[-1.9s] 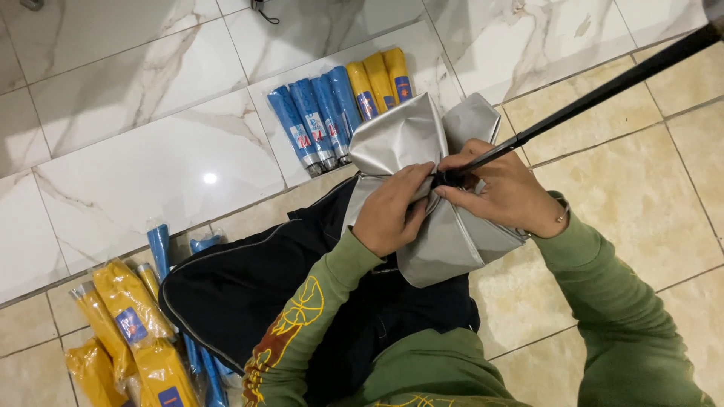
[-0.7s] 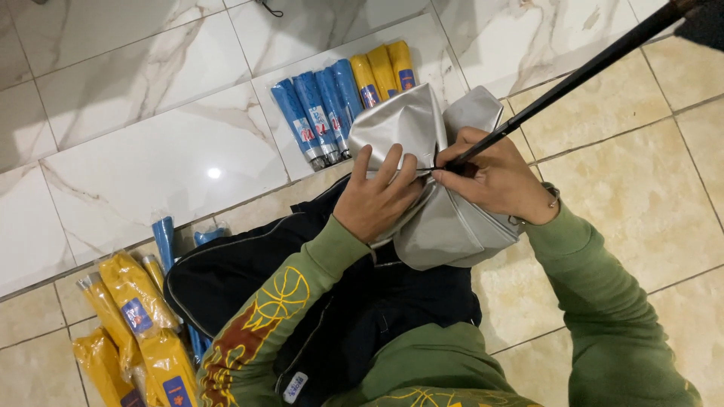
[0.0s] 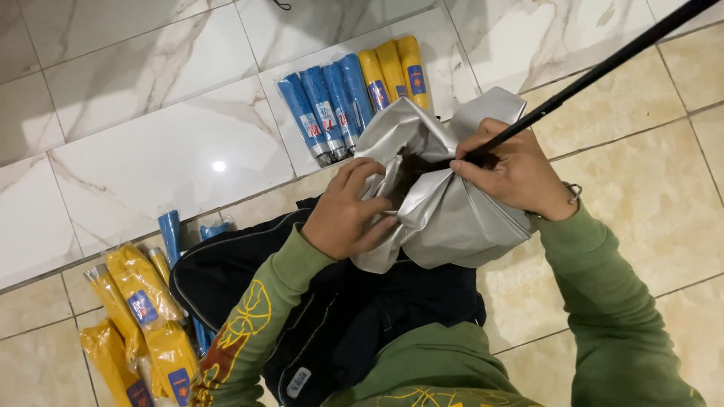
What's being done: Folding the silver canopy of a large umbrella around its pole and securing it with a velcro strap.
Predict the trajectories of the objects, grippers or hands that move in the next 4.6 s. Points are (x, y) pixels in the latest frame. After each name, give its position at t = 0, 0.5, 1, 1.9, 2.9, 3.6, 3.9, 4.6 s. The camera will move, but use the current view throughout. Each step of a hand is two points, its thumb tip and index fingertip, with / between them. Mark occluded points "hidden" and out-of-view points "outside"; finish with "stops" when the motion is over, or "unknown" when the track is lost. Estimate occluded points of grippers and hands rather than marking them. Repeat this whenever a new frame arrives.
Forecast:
silver and yellow folding umbrella: (439, 181) (437, 177) (444, 181) (451, 185) (455, 173) (449, 171) (454, 168) (448, 170)
left hand: (399, 218)/(387, 208) (349, 160)/(342, 159) (377, 213)/(378, 150) (426, 210)/(439, 139) (404, 229)/(382, 204) (417, 223)/(395, 198) (382, 213)/(381, 209) (385, 206)/(367, 215)
right hand: (455, 164)/(457, 157) (458, 170)/(459, 165) (461, 169)/(463, 162) (450, 173)/(451, 153) (469, 147)/(471, 144) (462, 150)/(468, 146) (467, 147)/(474, 143) (462, 148)/(467, 147)

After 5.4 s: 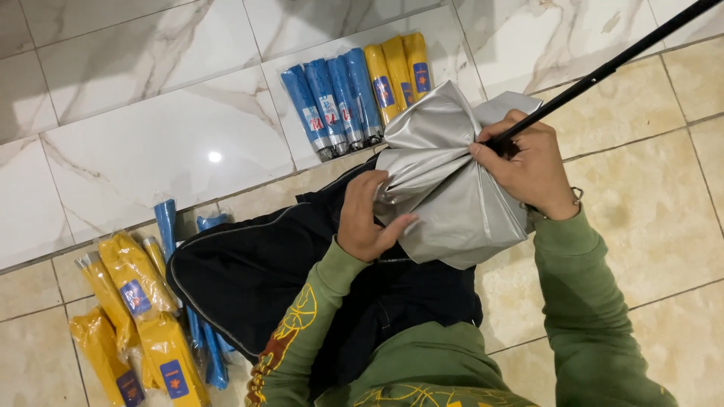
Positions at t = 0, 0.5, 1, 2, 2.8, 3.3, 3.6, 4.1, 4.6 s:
left hand: (414, 209)/(387, 178) (374, 192)/(381, 184) (389, 203)/(393, 200) (387, 198)/(384, 198) (378, 211)/(382, 212) (389, 193)/(385, 155) (466, 226)/(458, 164) (516, 245)/(457, 178) (520, 263)/(463, 182)
right hand: (472, 145)/(478, 143) (470, 145)/(475, 142) (464, 152)/(468, 149) (462, 145)/(467, 142) (457, 151)/(461, 146) (461, 156)/(464, 151) (466, 170)/(468, 162) (462, 185)/(476, 165) (473, 185)/(484, 168)

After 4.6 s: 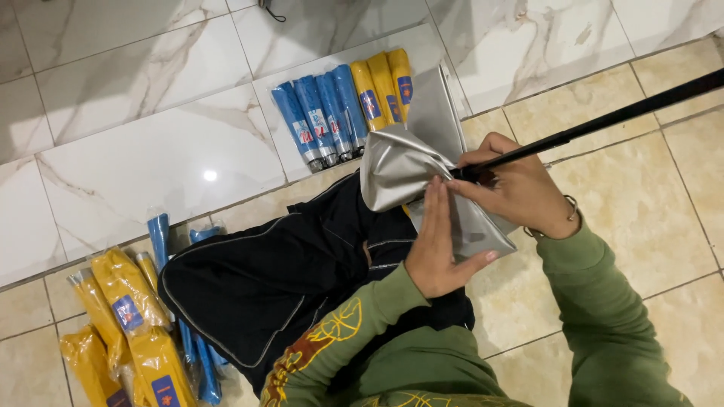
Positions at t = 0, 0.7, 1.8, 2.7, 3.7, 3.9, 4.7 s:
silver and yellow folding umbrella: (436, 167) (444, 184) (428, 168) (428, 164) (431, 166) (434, 165) (451, 136)
left hand: (498, 257)/(442, 183) (431, 182)/(428, 180) (354, 175)/(347, 135) (328, 160)/(341, 149) (348, 160)/(342, 160) (361, 166)/(349, 144) (313, 142)/(309, 129)
right hand: (451, 186)/(461, 170) (450, 183)/(453, 168) (453, 176)/(449, 161) (452, 169)/(449, 154) (448, 170)/(445, 156) (449, 170)/(447, 157) (471, 126)/(474, 114)

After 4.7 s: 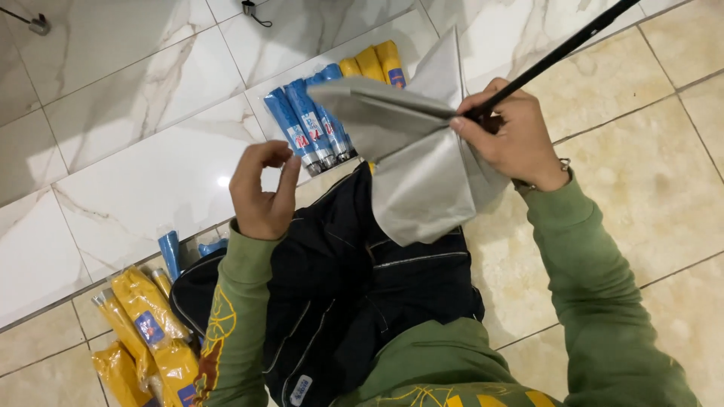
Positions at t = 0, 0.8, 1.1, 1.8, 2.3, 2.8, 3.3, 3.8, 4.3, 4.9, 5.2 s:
silver and yellow folding umbrella: (436, 133) (365, 92) (337, 95) (313, 154) (260, 147) (245, 153) (249, 165) (256, 169) (276, 181) (271, 194) (291, 206)
left hand: (293, 156)/(288, 145) (377, 233)/(378, 225) (344, 219)/(356, 212) (306, 182)/(331, 188) (289, 186)/(289, 194) (259, 217)/(261, 207) (261, 227)/(254, 228) (263, 235)/(266, 224) (270, 246)/(268, 212) (270, 243)/(256, 215) (283, 256)/(260, 204)
right hand: (455, 122)/(456, 109) (416, 81)/(415, 79) (342, 132)/(342, 127) (305, 221)/(313, 216) (289, 260)/(279, 247) (354, 159)/(362, 128) (345, 159)/(347, 152) (360, 148)/(366, 129) (348, 178)/(335, 132) (347, 207)/(329, 174) (306, 150)/(282, 104)

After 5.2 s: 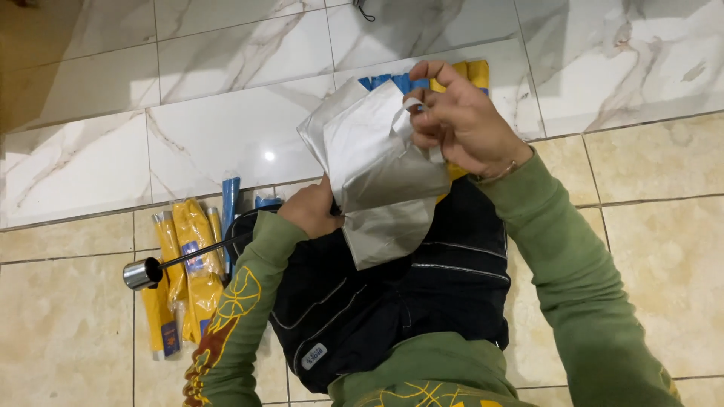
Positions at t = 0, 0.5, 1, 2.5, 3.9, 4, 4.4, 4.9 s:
silver and yellow folding umbrella: (376, 175) (382, 183) (382, 185) (387, 199) (413, 224) (412, 221) (404, 213) (391, 201)
left hand: (346, 222)/(338, 170) (345, 224)/(346, 186) (340, 221)/(342, 198) (354, 199)/(384, 175) (366, 220)/(403, 205) (366, 222)/(400, 205) (359, 217)/(385, 198) (361, 206)/(382, 184)
right hand: (420, 124)/(413, 77) (397, 82)/(395, 55) (419, 200)/(441, 131) (405, 197)/(387, 183) (386, 185)/(391, 179) (385, 179)/(389, 175) (406, 173)/(407, 155) (408, 196)/(392, 182)

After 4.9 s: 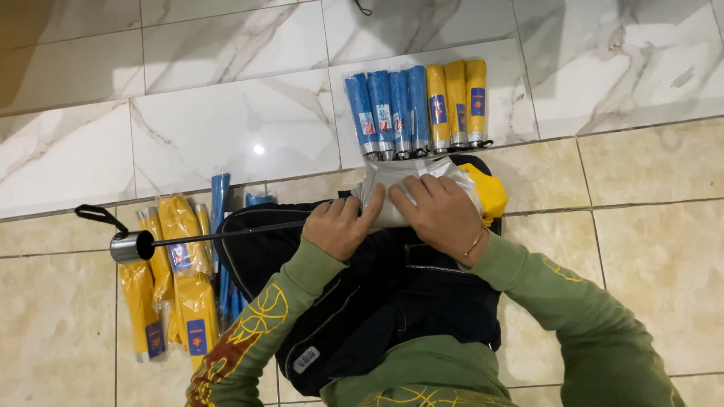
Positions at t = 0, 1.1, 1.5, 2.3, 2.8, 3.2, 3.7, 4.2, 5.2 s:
silver and yellow folding umbrella: (390, 203) (405, 222) (407, 224) (386, 209) (395, 215) (390, 218) (398, 234) (398, 229) (401, 260)
left hand: (359, 208)/(382, 186) (364, 220)/(396, 202) (366, 221)/(392, 202) (370, 232)/(375, 175) (370, 219)/(393, 195) (393, 219)/(376, 190) (388, 227)/(390, 201) (384, 220)/(385, 198) (388, 244)/(392, 222)
right hand: (407, 199)/(392, 184) (386, 188)/(394, 184) (376, 187)/(386, 181) (402, 198)/(398, 193) (417, 218)/(395, 192) (409, 212)/(399, 202) (415, 238)/(396, 208) (411, 241)/(399, 213) (402, 262)/(399, 250)

